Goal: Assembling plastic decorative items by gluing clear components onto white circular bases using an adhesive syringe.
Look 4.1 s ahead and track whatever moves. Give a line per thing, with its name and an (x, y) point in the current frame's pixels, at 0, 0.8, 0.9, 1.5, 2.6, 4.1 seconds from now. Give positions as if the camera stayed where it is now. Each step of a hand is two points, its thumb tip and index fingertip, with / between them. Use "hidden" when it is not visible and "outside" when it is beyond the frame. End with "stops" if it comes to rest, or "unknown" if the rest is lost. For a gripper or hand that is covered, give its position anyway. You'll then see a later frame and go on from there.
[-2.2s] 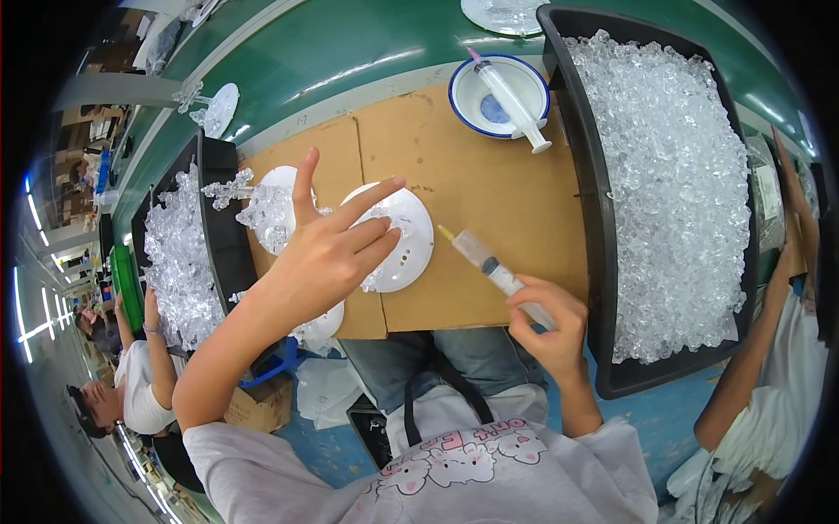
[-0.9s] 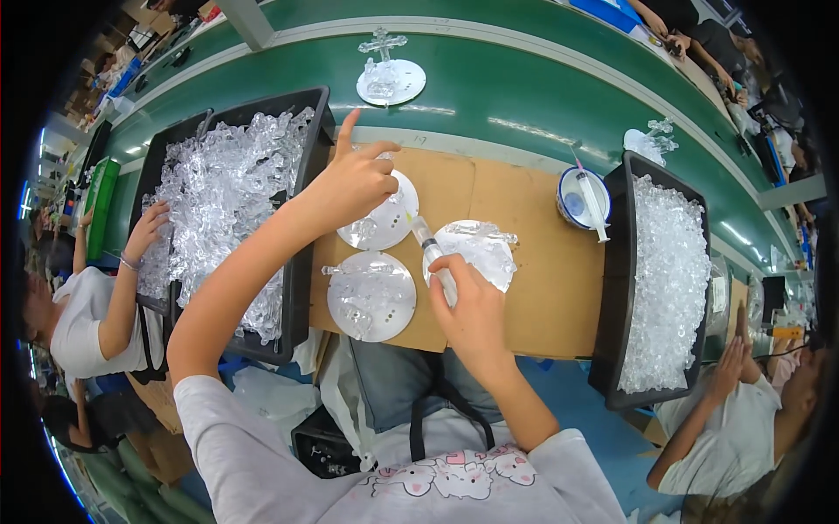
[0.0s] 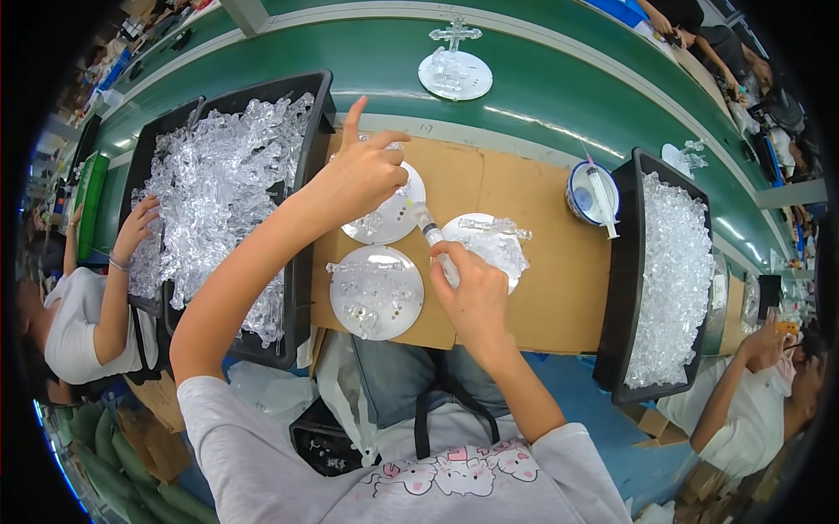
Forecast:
syringe with yellow needle: (434, 237) (436, 237) (436, 238) (541, 296) (572, 322) (455, 329)
clear cross ornament on white base: (455, 73) (455, 73) (455, 73) (455, 73) (491, 181) (484, 175)
left hand: (392, 185)/(390, 187) (398, 180)/(393, 185) (398, 181)/(393, 185) (510, 78)/(506, 42) (465, 138)/(460, 125) (374, 301)/(386, 295)
right hand: (437, 261)/(439, 253) (439, 263)/(441, 253) (439, 263)/(441, 254) (533, 345)/(537, 335) (564, 353)/(577, 336) (464, 353)/(464, 341)

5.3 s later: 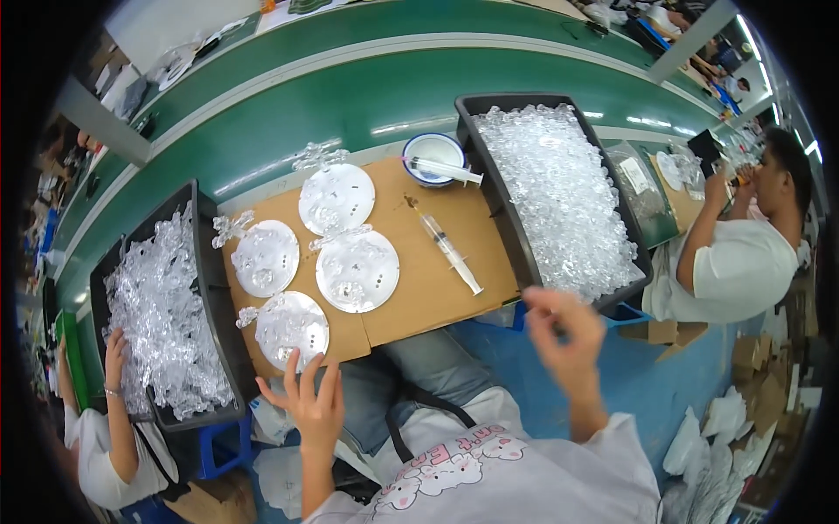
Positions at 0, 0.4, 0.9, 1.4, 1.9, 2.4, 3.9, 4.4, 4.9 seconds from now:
syringe with yellow needle: (448, 250) (448, 250) (448, 250) (448, 250) (448, 250) (448, 250) (374, 356) (373, 362) (385, 359)
small clear plastic figurine: hidden hidden (366, 319) (328, 330) (326, 337) (322, 338) (318, 344) stops
left hand: (334, 375)/(337, 363) (350, 388)/(351, 377) (337, 380)/(331, 368) (326, 360)/(315, 345) (328, 356)/(320, 344) (326, 351)/(320, 350) (324, 373)/(314, 353) stops
right hand: (534, 306)/(537, 278) (533, 197)/(523, 185) (375, 318)/(377, 304) (326, 331)/(337, 321) (327, 334)/(337, 326) (323, 336)/(337, 326) (398, 376)/(391, 367) (397, 381)/(389, 374) (407, 379)/(401, 372)

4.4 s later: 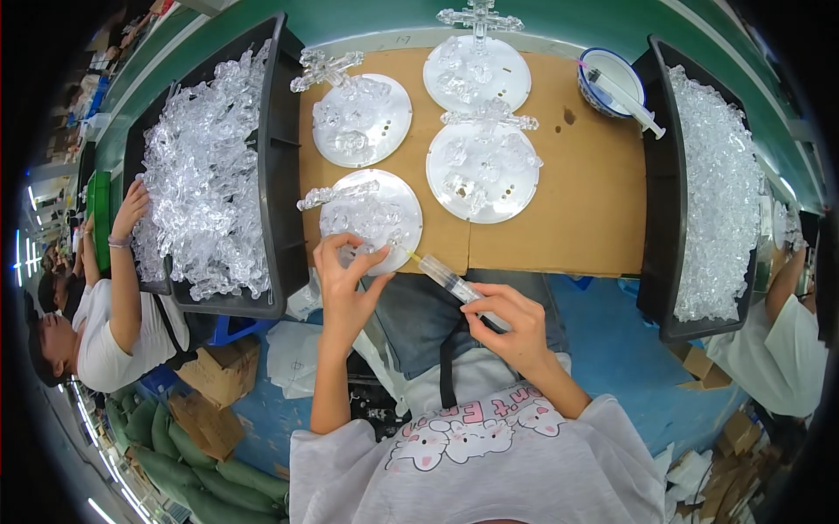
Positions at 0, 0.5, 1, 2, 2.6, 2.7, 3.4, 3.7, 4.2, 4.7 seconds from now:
syringe with yellow needle: (460, 288) (478, 291) (561, 264) (598, 212) (590, 210) (589, 214) (587, 206) (592, 215) (591, 212) (592, 208)
clear cross ornament on white base: (371, 220) (371, 221) (359, 223) (375, 216) outside outside outside stops
small clear plastic figurine: hidden hidden hidden hidden hidden hidden hidden hidden (690, 106) (483, 231)
left hand: (386, 278)/(385, 251) (388, 280)/(384, 251) (386, 281)/(368, 253) (393, 288)/(373, 255) (409, 2)/outside (423, 14)/outside (393, 189)/(400, 154) (687, 142)/(692, 127) (689, 118)/(686, 100) (480, 245)/(471, 222)
right hand: (475, 316)/(471, 306) (488, 319)/(487, 310) (561, 296)/(562, 287) (593, 244)/(600, 225) (584, 240)/(591, 219) (583, 245)/(592, 223) (585, 235)/(592, 216) (583, 233)/(592, 217) (578, 235)/(588, 218) (586, 234)/(594, 219)

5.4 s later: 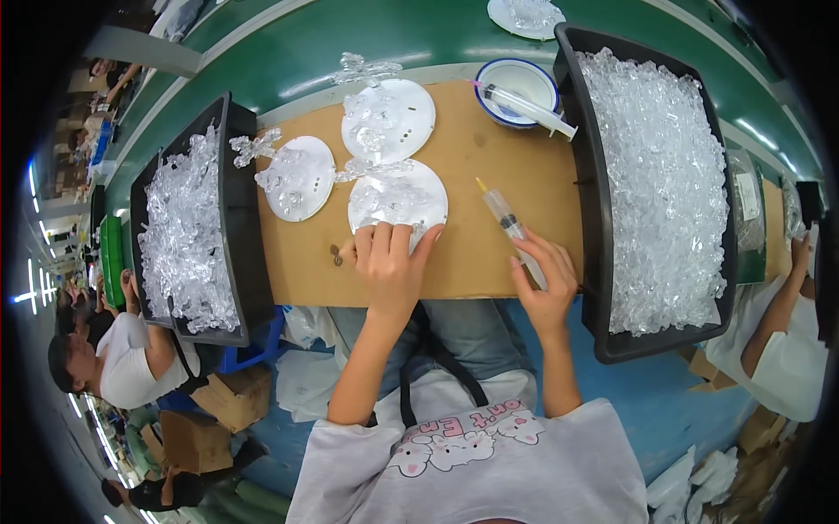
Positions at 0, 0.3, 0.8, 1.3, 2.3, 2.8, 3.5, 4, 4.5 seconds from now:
syringe with yellow needle: (513, 228) (510, 231) (508, 233) (506, 234) (476, 269) (477, 272) (495, 266) (501, 253) (501, 252)
left hand: (433, 232)/(414, 233) (423, 238)/(413, 227) (404, 238)/(401, 226) (406, 231)/(401, 223) (403, 239)/(407, 222) (403, 238)/(407, 221) (395, 243)/(398, 226) (398, 223)/(391, 189) (393, 209)/(398, 182)
right hand: (519, 259)/(521, 240) (515, 263)/(519, 245) (512, 264)/(516, 245) (511, 265)/(513, 247) (495, 297)/(492, 286) (496, 299)/(492, 289) (512, 295)/(511, 282) (514, 283)/(514, 270) (513, 282)/(513, 269)

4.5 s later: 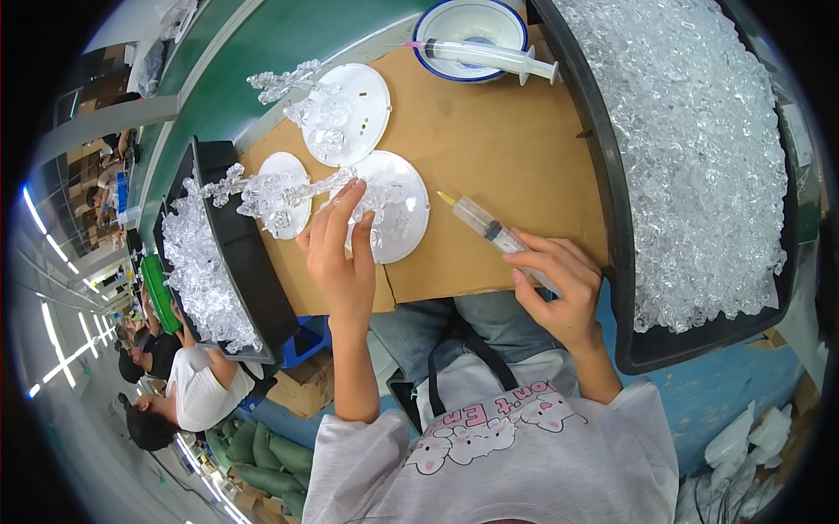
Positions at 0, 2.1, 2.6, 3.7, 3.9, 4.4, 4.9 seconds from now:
syringe with yellow needle: (501, 237) (504, 235) (505, 236) (501, 226) (504, 222) (483, 226) (489, 225)
clear cross ornament on white base: (380, 206) (380, 206) (380, 206) (146, 68) (171, 51) outside outside
left hand: (366, 214)/(359, 186) (372, 212)/(387, 184) (345, 202)/(347, 161) (145, 68)/(150, 46) (160, 29)/(163, 16) (250, 21)/(237, 6) (588, 37)/(613, 14)
right hand: (521, 270)/(516, 257) (525, 269)/(520, 255) (524, 269)/(520, 256) (522, 259)/(519, 241) (521, 258)/(519, 239) (513, 254)/(511, 237) (502, 251)/(499, 236)

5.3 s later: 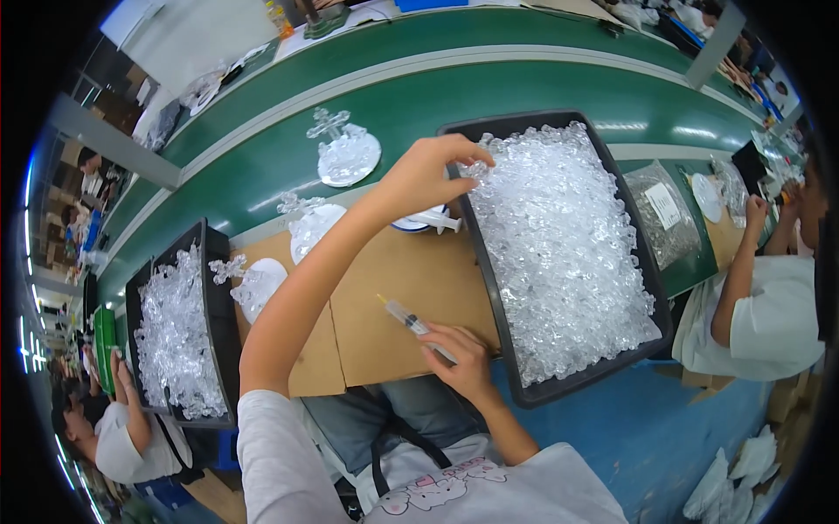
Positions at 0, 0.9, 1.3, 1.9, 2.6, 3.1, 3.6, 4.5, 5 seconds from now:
syringe with yellow needle: (418, 326) (436, 321) (356, 335) (343, 321) (327, 314) stops
small clear plastic figurine: (477, 172) (281, 289) (281, 294) (282, 294) stops
left hand: (469, 190)/(490, 168) (284, 302)/(283, 290) (283, 303)/(279, 292) (286, 304)/(282, 298) (282, 310)/(283, 302) (280, 315)/(284, 300) stops
right hand: (430, 348)/(427, 336) (450, 345)/(444, 332) (375, 356)/(367, 341) (359, 340)/(352, 326) (341, 334)/(334, 323) (341, 335)/(332, 324) unknown

